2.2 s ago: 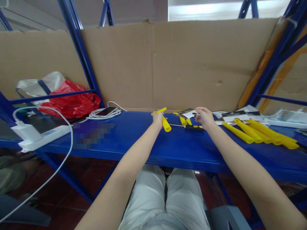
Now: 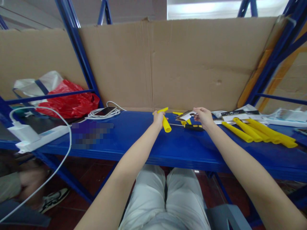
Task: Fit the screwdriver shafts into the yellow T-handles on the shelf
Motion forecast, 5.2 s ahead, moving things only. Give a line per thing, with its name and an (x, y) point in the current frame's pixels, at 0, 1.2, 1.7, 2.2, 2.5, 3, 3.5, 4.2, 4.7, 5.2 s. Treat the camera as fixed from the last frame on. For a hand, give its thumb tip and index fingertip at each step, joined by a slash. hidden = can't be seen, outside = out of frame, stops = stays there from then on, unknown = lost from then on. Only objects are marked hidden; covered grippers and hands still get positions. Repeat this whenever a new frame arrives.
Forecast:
yellow plastic T-handle: (165, 121) (166, 123) (168, 122) (168, 122) (168, 122) (159, 119) (156, 121) (151, 125) stops
black and white packaging card: (187, 116) (197, 108) (194, 113) stops
black and yellow screwdriver: (188, 127) (188, 127) (188, 127) (188, 127) (188, 127) (188, 127) (186, 126) (190, 122) (194, 116) (193, 116)
left hand: (166, 112)/(159, 108) (167, 115)/(161, 110) (168, 115)/(164, 110) (169, 115)/(166, 111) (168, 115)/(168, 112) (163, 112)/(165, 111) unknown
right hand: (190, 108)/(195, 111) (204, 109)/(205, 107) (200, 113)/(201, 109) (196, 114)/(197, 111) (199, 111)/(200, 108) (192, 128)/(196, 129) (194, 131)/(193, 129) (201, 124)/(196, 120) (204, 119)/(198, 115) (203, 119)/(198, 115)

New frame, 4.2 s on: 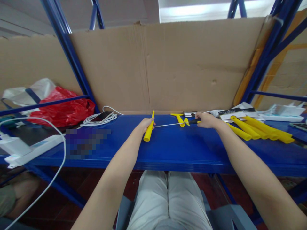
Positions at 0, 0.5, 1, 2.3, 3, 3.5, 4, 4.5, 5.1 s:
black and yellow screwdriver: (188, 123) (192, 117) (191, 117) (192, 116) (192, 116) (192, 116) (192, 116) (192, 116) (192, 119)
right hand: (199, 125)/(194, 121) (202, 119)/(196, 116) (201, 119)/(196, 116) (202, 118)/(197, 115) (202, 119)/(197, 114) (202, 118)/(197, 114) (202, 118)/(196, 114) (202, 118)/(196, 114) (201, 120)/(198, 117)

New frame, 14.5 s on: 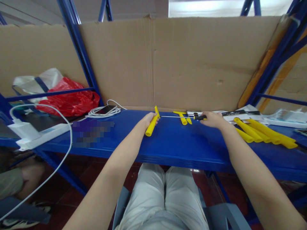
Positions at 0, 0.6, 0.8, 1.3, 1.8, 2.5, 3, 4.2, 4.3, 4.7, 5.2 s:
yellow plastic T-handle: (153, 123) (153, 123) (153, 123) (153, 122) (155, 123) (166, 127) (167, 128) (166, 126) (166, 126) (165, 126) (164, 124)
black and yellow screwdriver: (194, 118) (195, 119) (195, 119) (195, 119) (187, 124) (179, 127) stops
left hand: (156, 114)/(161, 116) (156, 114)/(160, 115) (156, 114)/(160, 116) (156, 113)/(160, 115) (159, 113)/(163, 114) (173, 117)/(176, 119) (175, 116)/(178, 118) (172, 115)/(175, 116) (171, 114)/(175, 116) (172, 114)/(175, 116) (169, 112)/(174, 113)
right hand: (200, 120)/(200, 117) (201, 122)/(199, 120) (201, 122)/(199, 120) (202, 121)/(201, 119) (193, 127)/(191, 125) (178, 120)/(177, 118) (178, 119)/(178, 120) (185, 115)/(185, 117) (195, 115)/(194, 117) (206, 122)/(205, 124) (203, 121)/(201, 122)

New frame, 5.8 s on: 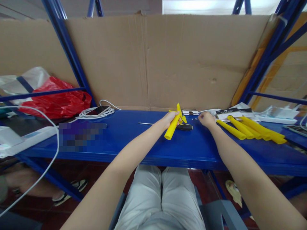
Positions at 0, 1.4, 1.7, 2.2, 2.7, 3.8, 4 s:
yellow plastic T-handle: (174, 123) (182, 118) (158, 119) (155, 124) stops
left hand: (178, 112)/(182, 115) (185, 110)/(190, 112) (164, 112)/(163, 109) (160, 117)/(158, 111) stops
right hand: (199, 117)/(198, 118) (199, 118)/(195, 118) (194, 121)/(188, 119) (195, 121)/(189, 120) (197, 121)/(191, 119) (184, 124)/(184, 125) (182, 132)/(181, 129)

